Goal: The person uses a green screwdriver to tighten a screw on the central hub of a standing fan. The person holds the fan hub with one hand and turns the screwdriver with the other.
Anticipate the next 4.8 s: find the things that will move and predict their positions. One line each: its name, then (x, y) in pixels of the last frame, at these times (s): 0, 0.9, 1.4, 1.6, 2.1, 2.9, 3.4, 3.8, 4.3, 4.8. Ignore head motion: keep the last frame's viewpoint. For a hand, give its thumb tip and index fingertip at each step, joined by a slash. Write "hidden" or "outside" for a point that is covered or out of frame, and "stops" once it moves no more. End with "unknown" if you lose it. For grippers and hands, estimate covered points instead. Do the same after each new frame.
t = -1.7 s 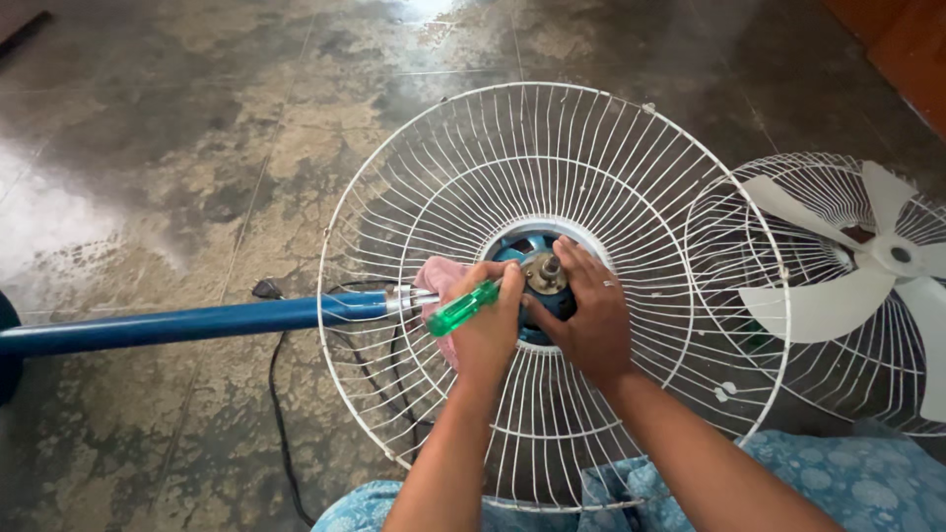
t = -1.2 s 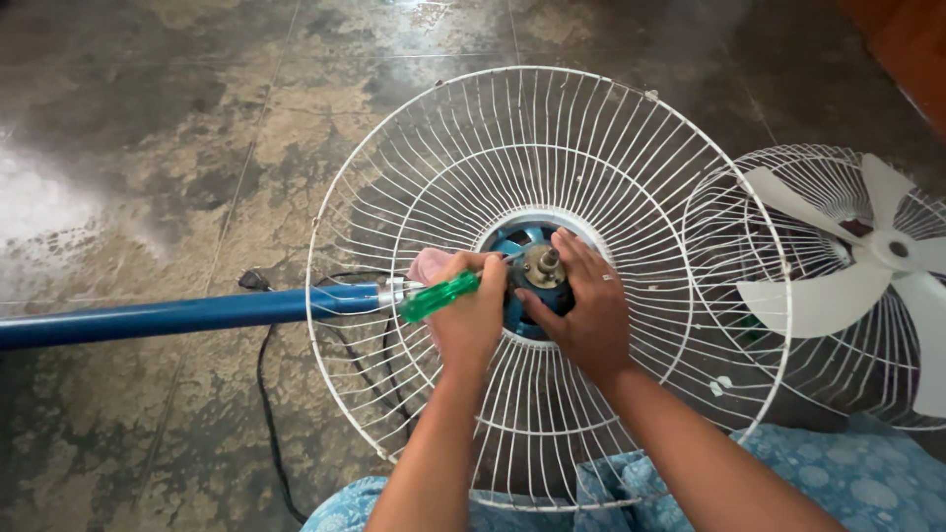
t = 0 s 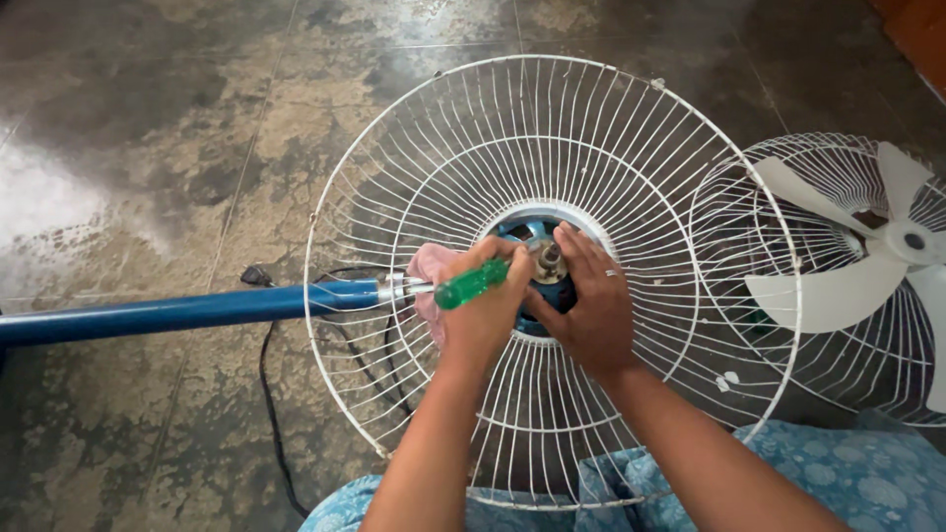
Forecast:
green-handled screwdriver: (491, 273) (478, 279) (514, 287) (573, 290) (623, 300) (613, 304) (614, 329) (604, 328) (600, 327) (588, 315)
left hand: (524, 252)/(522, 256) (529, 244)/(529, 242) (566, 255)/(553, 249) (564, 253)/(575, 213) (560, 290)/(533, 230) (561, 287)/(533, 223) (558, 290)/(530, 226) (555, 290)/(532, 229) (556, 288)/(530, 229) (555, 275)/(532, 225)
right hand: (522, 288)/(558, 233) (566, 273)/(566, 223) (619, 212)/(600, 217) (623, 213)/(583, 239) (629, 303)/(607, 279) (585, 305)/(568, 267) (587, 323)/(573, 280) (571, 319)/(569, 281) (569, 321)/(571, 285) (555, 302)/(568, 283)

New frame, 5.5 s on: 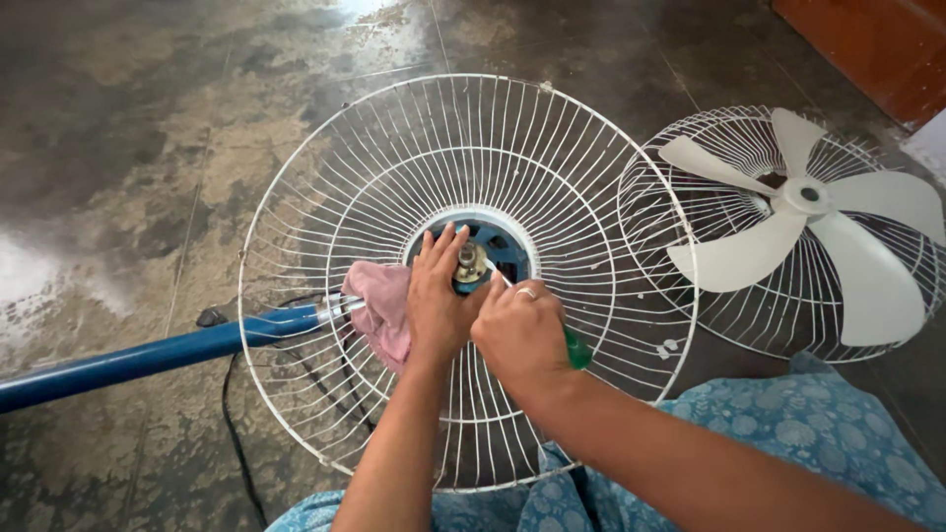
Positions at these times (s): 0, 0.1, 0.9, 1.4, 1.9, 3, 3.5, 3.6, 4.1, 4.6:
green-handled screwdriver: (534, 313) (535, 308) (536, 304) (539, 308) (559, 287) (545, 299) (543, 305) (540, 301) (551, 285) (565, 243)
left hand: (494, 280)/(464, 230) (494, 281)/(464, 230) (492, 282)/(463, 229) (493, 283)/(465, 231) (498, 290)/(459, 229) (484, 270)/(466, 223) (486, 270)/(467, 225) (485, 269)/(466, 225) (477, 274)/(464, 223) (476, 272)/(454, 215)
right hand: (501, 306)/(504, 269) (501, 304)/(502, 266) (506, 305)/(501, 266) (509, 309)/(504, 271) (552, 295)/(527, 259) (519, 289)/(493, 253) (515, 291)/(491, 254) (509, 286)/(490, 250) (520, 276)/(489, 251) (527, 251)/(487, 245)

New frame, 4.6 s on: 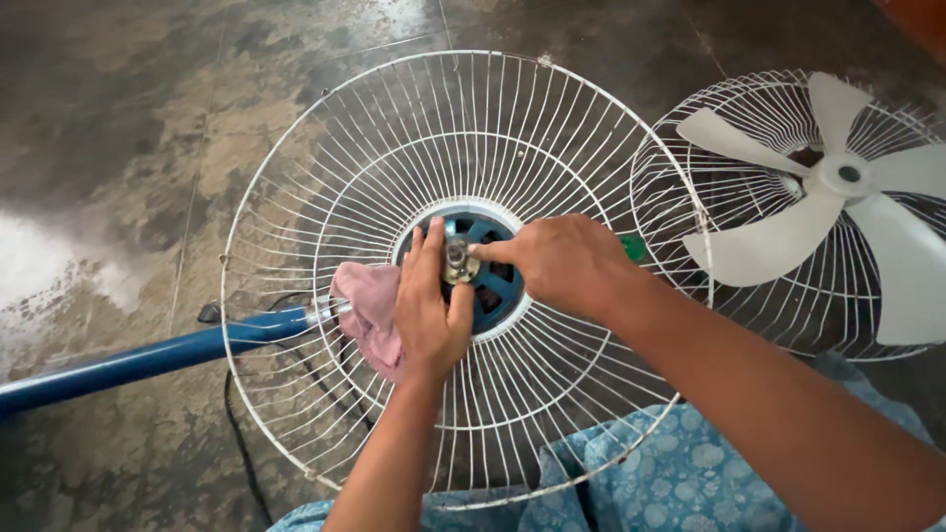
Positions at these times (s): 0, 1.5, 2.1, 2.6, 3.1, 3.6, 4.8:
green-handled screwdriver: (559, 250) (547, 303) (537, 297) (549, 278) (557, 256) (555, 273) (544, 274)
right hand: (516, 260)/(472, 252) (508, 295)/(479, 258) (495, 293)/(473, 252) (509, 285)/(472, 253) (525, 250)/(495, 232) (520, 280)/(478, 252) (492, 276)/(481, 261)

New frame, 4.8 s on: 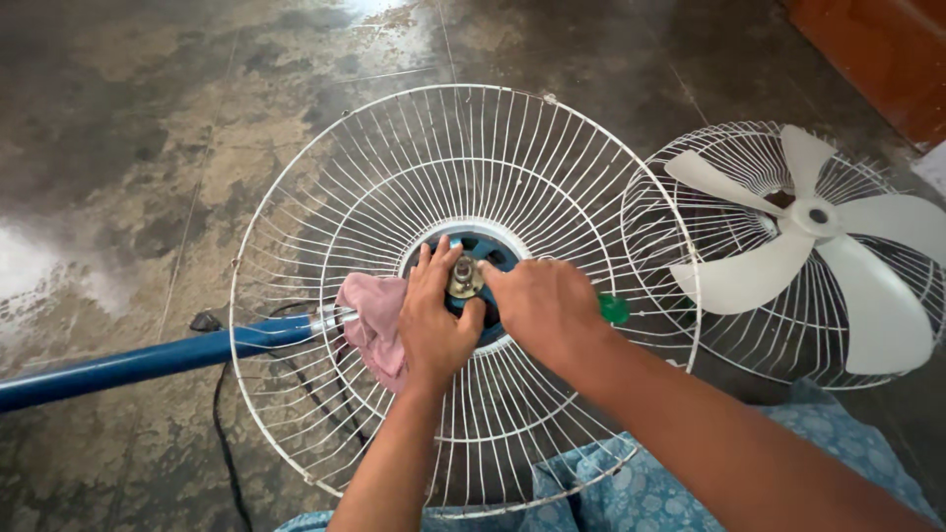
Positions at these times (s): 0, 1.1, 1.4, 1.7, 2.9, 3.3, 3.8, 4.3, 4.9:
green-handled screwdriver: (550, 288) (566, 310) (559, 320) (549, 334) (546, 342) (564, 286) (564, 292) (554, 308) (545, 318)
left hand: (469, 299)/(456, 247) (456, 298)/(454, 252) (444, 292)/(456, 247) (443, 292)/(456, 248) (438, 289)/(453, 246) stops
right hand: (501, 288)/(490, 274) (532, 313)/(490, 287) (520, 316)/(481, 290) (511, 324)/(484, 295) (506, 329)/(473, 294) (537, 303)/(479, 293) (530, 306)/(479, 292) (512, 314)/(472, 293) (507, 316)/(466, 288)

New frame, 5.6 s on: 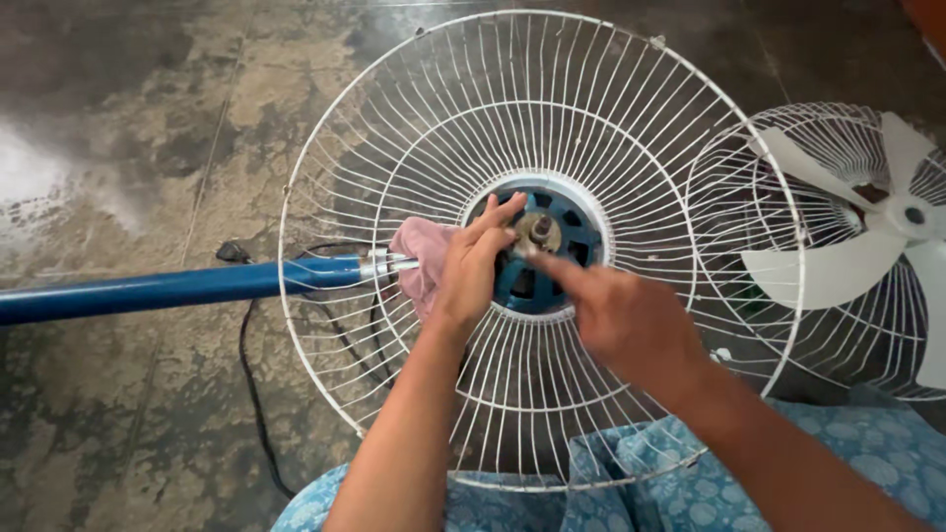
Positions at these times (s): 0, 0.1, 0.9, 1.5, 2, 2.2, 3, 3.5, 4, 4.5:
green-handled screwdriver: (603, 287) (606, 274) (613, 295) (616, 311) (607, 311) (603, 314) (611, 322) (601, 323) (593, 320) (609, 322)
left hand: (505, 234)/(525, 197) (509, 216)/(528, 204) (517, 263)/(502, 231) (522, 284)/(512, 216) (519, 287)/(507, 217) (521, 288)/(506, 217) (518, 286)/(505, 216) (516, 285)/(503, 217) (519, 281)/(505, 215) (515, 242)/(525, 195)
right hand: (573, 293)/(534, 254) (576, 270)/(538, 229) (593, 301)/(576, 266) (604, 310)/(558, 265) (575, 297)/(549, 274) (574, 297)/(550, 270) (595, 305)/(561, 264) (581, 316)/(553, 266) (575, 306)/(553, 255) (587, 302)/(555, 266)

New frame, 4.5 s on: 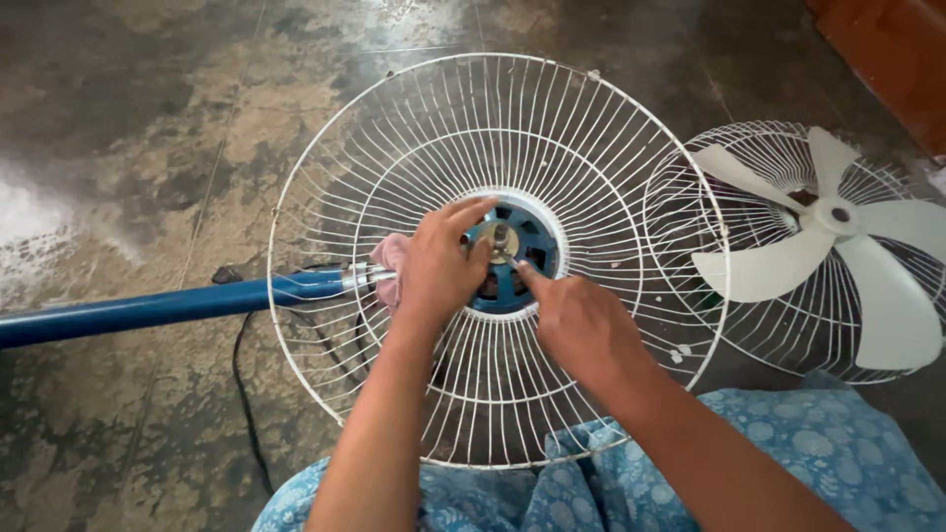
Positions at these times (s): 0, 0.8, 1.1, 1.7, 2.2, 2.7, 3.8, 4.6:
left hand: (485, 243)/(491, 200) (494, 273)/(490, 228) (495, 261)/(485, 237) (484, 244)/(484, 243) stops

